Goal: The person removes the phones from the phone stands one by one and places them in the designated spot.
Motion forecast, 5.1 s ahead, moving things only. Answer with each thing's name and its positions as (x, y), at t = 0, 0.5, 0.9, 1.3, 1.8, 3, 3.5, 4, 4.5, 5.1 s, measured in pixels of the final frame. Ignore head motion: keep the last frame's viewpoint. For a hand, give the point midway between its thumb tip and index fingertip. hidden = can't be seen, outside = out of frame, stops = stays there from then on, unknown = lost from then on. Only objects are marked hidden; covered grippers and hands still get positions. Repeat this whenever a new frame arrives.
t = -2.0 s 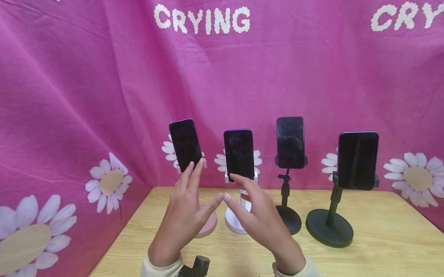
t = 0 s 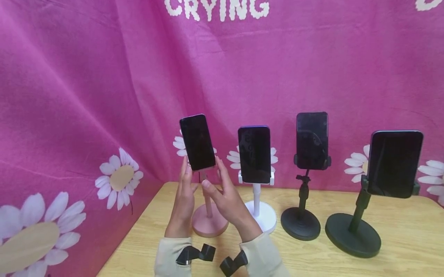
pink-edged smartphone: (198, 142) (197, 146) (196, 151) (202, 154) (208, 160) (250, 176) (262, 177) (254, 172) (261, 174) (262, 177)
pink phone stand: (207, 200) (204, 208) (201, 218) (206, 222) (214, 233) (256, 252) (265, 256) (264, 257) (272, 262) (273, 267)
left hand: (194, 159) (190, 159) (190, 160) (193, 162) (212, 181) (252, 194) (263, 195) (255, 200) (252, 206) (249, 205)
right hand: (213, 168) (214, 171) (216, 173) (220, 175) (224, 183) (270, 195) (276, 183) (255, 160) (263, 164) (264, 165)

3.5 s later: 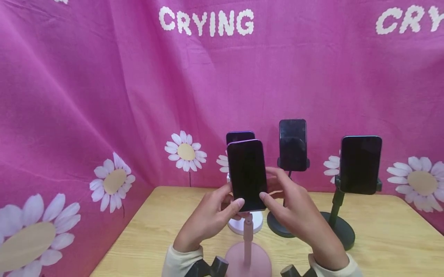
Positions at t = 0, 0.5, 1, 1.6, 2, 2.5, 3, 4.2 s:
pink-edged smartphone: (247, 175) (240, 171) (245, 172) (246, 175) (249, 177) (256, 180) (252, 182) (305, 209)
left hand: (248, 193) (242, 198) (240, 203) (236, 203) (237, 203) (240, 205) (240, 206) (245, 207)
right hand: (260, 182) (241, 161) (248, 164) (249, 166) (252, 167) (256, 170) (252, 172) (304, 197)

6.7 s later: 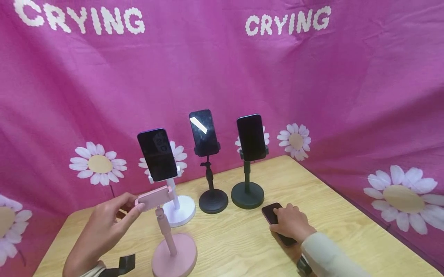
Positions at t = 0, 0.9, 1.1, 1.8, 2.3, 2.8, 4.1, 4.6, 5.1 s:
pink phone stand: (166, 229) (111, 225) (110, 222) (106, 212) stops
left hand: (151, 202) (90, 196) (88, 194) (85, 184) (86, 181) (85, 180) (158, 170) (161, 172) (162, 173)
right hand: (275, 215) (273, 216) (272, 216) (273, 215) (274, 219) (267, 214) (172, 165) (176, 166) (177, 167)

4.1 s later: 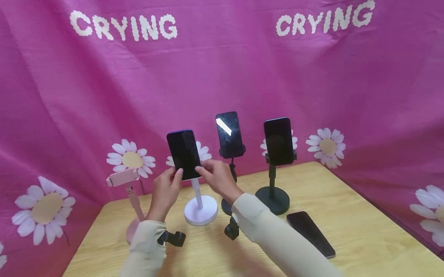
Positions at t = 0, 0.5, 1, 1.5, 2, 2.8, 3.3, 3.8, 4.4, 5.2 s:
blue-purple-edged smartphone: (185, 155) (186, 155) (187, 155) (189, 158) (191, 159) (198, 170) (195, 164) (195, 159) (209, 173) (256, 198)
white phone stand: (197, 193) (199, 194) (198, 195) (198, 198) (199, 202) (200, 215) (200, 212) stops
left hand: (185, 170) (188, 172) (189, 173) (189, 177) (190, 179) (193, 189) (192, 184) (192, 181) (208, 189) (200, 189)
right hand: (198, 166) (202, 167) (203, 168) (202, 169) (205, 174) (211, 185) (209, 184) (209, 181) (222, 190) (269, 211)

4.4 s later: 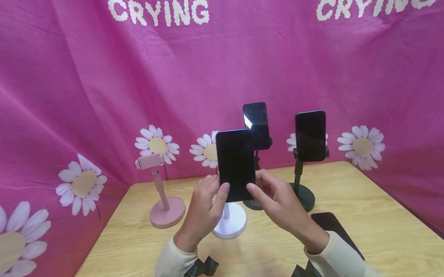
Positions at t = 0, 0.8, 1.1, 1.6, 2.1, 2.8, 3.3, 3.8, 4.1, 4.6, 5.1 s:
blue-purple-edged smartphone: (237, 165) (299, 188) (317, 203) (325, 226) (330, 241) (339, 249) (341, 247) stops
white phone stand: (226, 209) (226, 209) (226, 209) (230, 202) (230, 203) (233, 205) (233, 205) (213, 193) (203, 188) stops
left hand: (234, 182) (226, 181) (224, 180) (225, 183) (225, 183) (225, 187) (223, 186) (202, 175) (194, 171) (193, 167) (193, 164)
right hand: (249, 184) (296, 210) (304, 222) (316, 240) (317, 241) (308, 249) stops

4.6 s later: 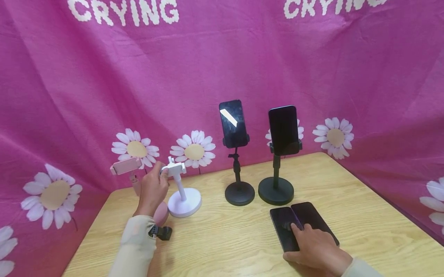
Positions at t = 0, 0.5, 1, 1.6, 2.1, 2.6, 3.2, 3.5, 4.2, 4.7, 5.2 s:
black smartphone with smudged screen: (233, 124) (233, 124) (233, 124) (233, 124) (233, 124) (233, 124) (233, 124) (233, 124) (233, 125) (232, 126) (227, 131)
black phone stand with knob: (237, 168) (237, 168) (237, 168) (237, 168) (237, 168) (237, 168) (237, 168) (237, 168) (237, 169) (235, 171) (231, 176)
left hand: (172, 168) (172, 165) (172, 163) (169, 161) (172, 161) (197, 158) (220, 145) (221, 140) (224, 140) (224, 142) (219, 149)
right hand: (287, 237) (288, 236) (290, 236) (293, 238) (291, 236) (263, 196) (244, 153) (246, 143) (241, 142) (241, 144) (236, 149)

